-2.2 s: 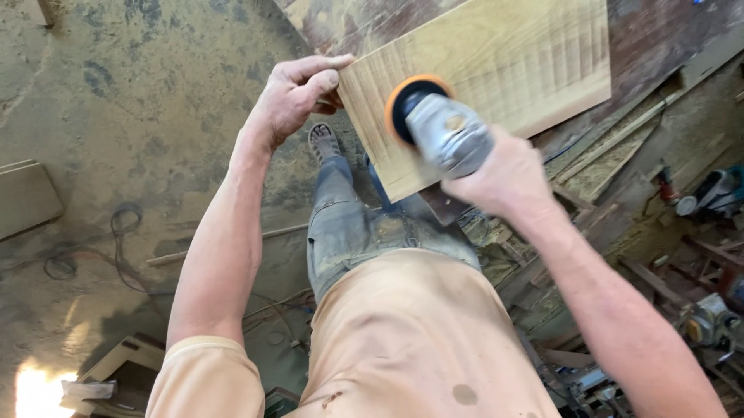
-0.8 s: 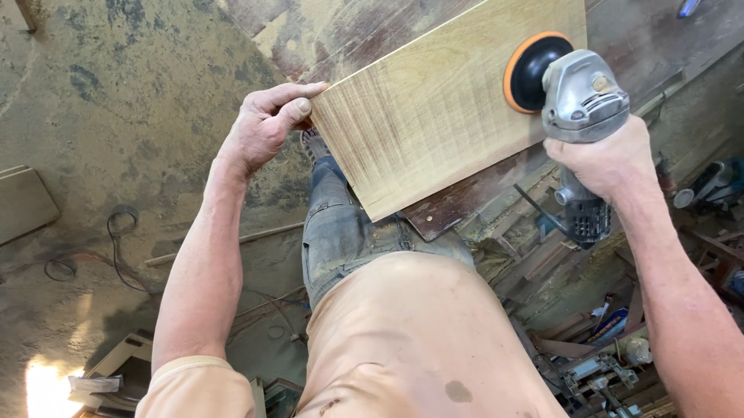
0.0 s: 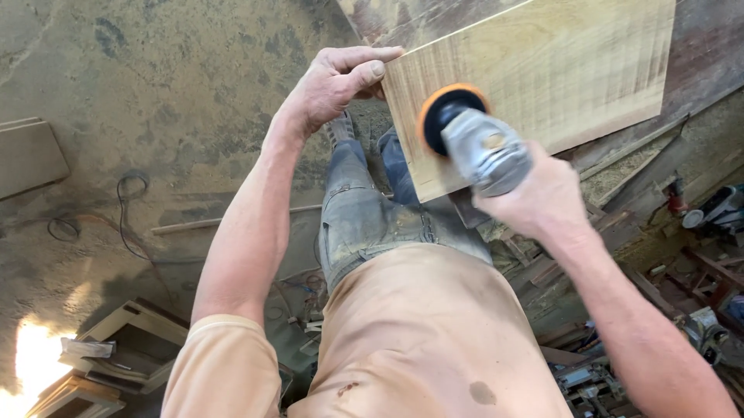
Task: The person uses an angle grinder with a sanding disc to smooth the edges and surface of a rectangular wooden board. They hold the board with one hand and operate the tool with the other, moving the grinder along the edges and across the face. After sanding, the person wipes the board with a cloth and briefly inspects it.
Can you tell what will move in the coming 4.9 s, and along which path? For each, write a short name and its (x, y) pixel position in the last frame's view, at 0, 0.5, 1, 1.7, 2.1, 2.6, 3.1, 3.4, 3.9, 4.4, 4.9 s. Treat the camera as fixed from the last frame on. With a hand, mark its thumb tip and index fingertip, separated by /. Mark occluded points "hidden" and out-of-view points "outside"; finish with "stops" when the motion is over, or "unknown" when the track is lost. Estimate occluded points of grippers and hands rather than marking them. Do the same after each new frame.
angle grinder with orange sanding disc: (485, 151) (469, 146) (432, 100) (655, 22) (728, 4) (646, 22) (536, 52) (485, 70) (501, 88) (709, 49) (717, 42)
light rectangular wooden board: (537, 84) (529, 82) (538, 74) (517, 83) (523, 75) (524, 83) (526, 76) (525, 80) (527, 78) (521, 77) (515, 81)
left hand: (384, 66)/(400, 54) (352, 64)/(389, 58) (434, 176)/(428, 164) (437, 178)/(430, 170) (438, 179)/(439, 184) (434, 178)/(438, 173) (433, 180)/(432, 170) (432, 182)/(432, 173) (438, 177)/(425, 172) (435, 178)/(439, 163) (436, 178)/(440, 177)
right hand: (476, 194)/(513, 161) (459, 193)/(496, 160) (433, 150)/(469, 116) (603, 77)/(630, 59) (680, 58)/(697, 32) (608, 71)/(624, 59) (511, 105)/(534, 94) (466, 123)/(494, 113) (477, 144)/(508, 114) (660, 93)/(674, 73) (666, 85)/(679, 73)

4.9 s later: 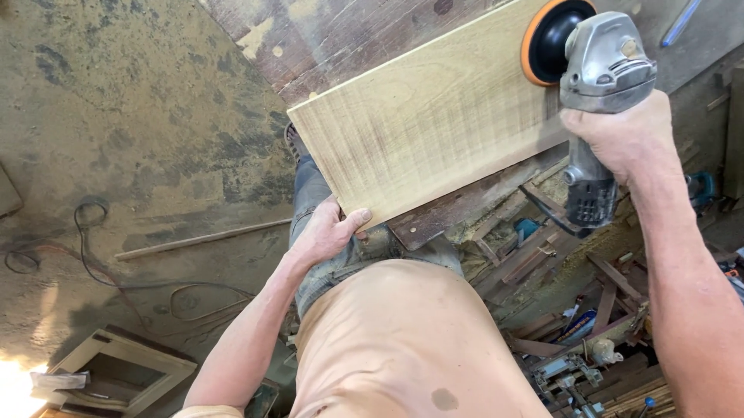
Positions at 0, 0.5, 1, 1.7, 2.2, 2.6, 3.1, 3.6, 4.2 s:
angle grinder with orange sanding disc: (604, 81) (542, 105) (451, 145) (368, 192) (515, 152) (602, 125) (585, 128) (484, 175) (375, 235)
light rectangular wooden board: (436, 114) (438, 115) (441, 118) (445, 118) (436, 127) (454, 119) (444, 119) (437, 126) (438, 133)
left hand: (369, 210)/(376, 207) (367, 211)/(375, 202) (366, 212)/(369, 194) (369, 224)/(364, 206) (289, 125)/(285, 104) (320, 95)/(319, 92) (317, 93)/(319, 91) (314, 93)/(313, 100) (314, 94)/(312, 101)
right hand: (566, 119)/(577, 108) (515, 146)/(526, 135) (434, 192)/(452, 166) (364, 236)/(401, 196) (491, 196)/(508, 173) (567, 154)/(578, 146) (552, 159)/(562, 153) (462, 214)/(485, 193) (375, 271)/(408, 250)

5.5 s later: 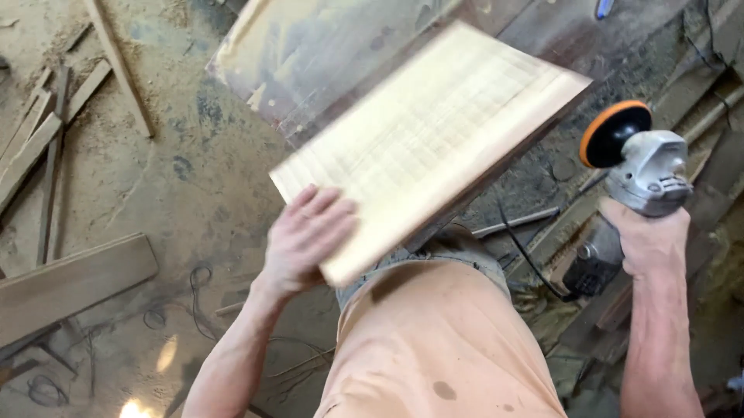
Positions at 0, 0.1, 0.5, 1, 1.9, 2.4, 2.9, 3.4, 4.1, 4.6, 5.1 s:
angle grinder with orange sanding disc: (642, 183) (648, 188) (524, 189) (474, 147) (499, 140) (402, 216) (389, 217) (518, 123) (491, 110) (394, 183) (464, 113)
light rectangular wooden board: (424, 151) (434, 141) (400, 112) (409, 108) (407, 119) (403, 122) (399, 124) (402, 117) (395, 117) (393, 116) (397, 108)
left hand: (339, 238)/(352, 213) (314, 230)/(318, 203) (300, 148)/(284, 171) (309, 101)/(299, 118) (310, 98)/(299, 116) unknown
right hand: (603, 199)/(617, 193) (610, 201)/(622, 202) (507, 229)/(531, 204) (474, 193)/(505, 161) (486, 177)/(505, 164) (397, 251)/(433, 223) (388, 252)/(416, 223) (502, 163)/(518, 143) (476, 148)/(492, 128) (398, 217)/(430, 188) (455, 155)/(475, 124)

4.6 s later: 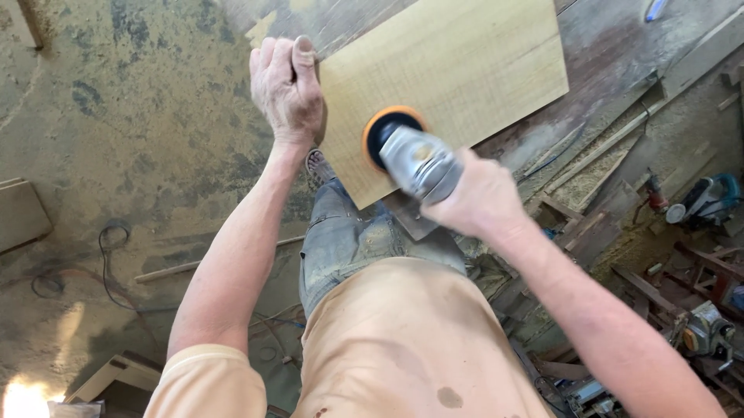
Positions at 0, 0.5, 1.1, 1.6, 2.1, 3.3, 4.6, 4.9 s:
angle grinder with orange sanding disc: (418, 164) (515, 95) (558, 15) (432, 68) (527, 14) (528, 3) (361, 132) (365, 135)
light rectangular wooden board: (442, 87) (448, 77) (434, 59) (432, 63) (435, 83) (432, 90) (435, 76) (434, 77)
left hand: (301, 46)/(308, 67) (312, 40)/(305, 71) (284, 45)/(297, 30) (267, 64)/(251, 36) (374, 177)/(352, 169) (383, 184)/(354, 175) stops
right hand: (422, 204)/(456, 173) (502, 143)/(521, 109) (533, 67)/(551, 48) (425, 119)/(457, 87) (510, 70)/(521, 48) (494, 65)/(524, 44) (365, 181)/(389, 132) (364, 183)/(395, 137)

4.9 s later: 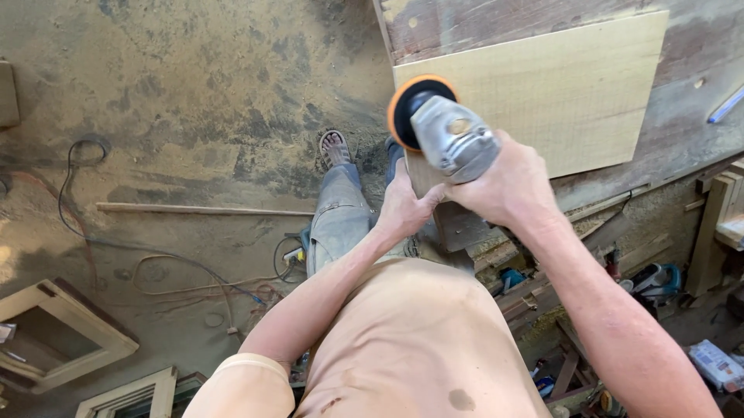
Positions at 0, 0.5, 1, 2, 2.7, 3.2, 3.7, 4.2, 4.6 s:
angle grinder with orange sanding disc: (455, 139) (534, 123) (661, 103) (612, 97) (452, 127) (566, 123) (680, 117) (662, 129) (616, 143)
light rectangular wooden board: (532, 107) (529, 109) (521, 111) (523, 107) (529, 109) (525, 110) (515, 109) (553, 103) (549, 99)
left hand: (446, 185)/(418, 169) (446, 186)/(419, 169) (443, 188)/(418, 158) (441, 187)/(415, 161) (445, 186)/(418, 164) (444, 185)/(418, 162) (440, 186)/(424, 168) (467, 19)/(475, 4) (456, 17)/outside
right hand: (443, 184)/(479, 150) (504, 168)/(534, 148) (622, 142)/(640, 124) (579, 140)/(595, 122) (438, 176)/(466, 148) (529, 167)/(554, 153) (646, 149)/(656, 143) (627, 155)/(638, 157) (582, 170)/(596, 168)

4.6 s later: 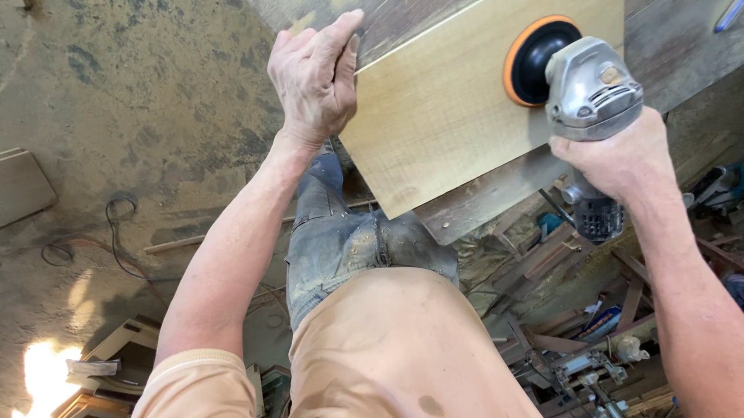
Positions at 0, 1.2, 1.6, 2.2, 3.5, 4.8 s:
angle grinder with orange sanding disc: (589, 102) (470, 158) (416, 185) (422, 191) (660, 76) (472, 187)
light rectangular wooden board: (482, 93) hidden (464, 111) (465, 109) (480, 90) (477, 110)
right hand: (556, 142)/(574, 134) (449, 198)/(470, 192) (401, 227)/(438, 196) (405, 231)/(441, 200) (617, 110)/(641, 90) (449, 226)/(477, 198)

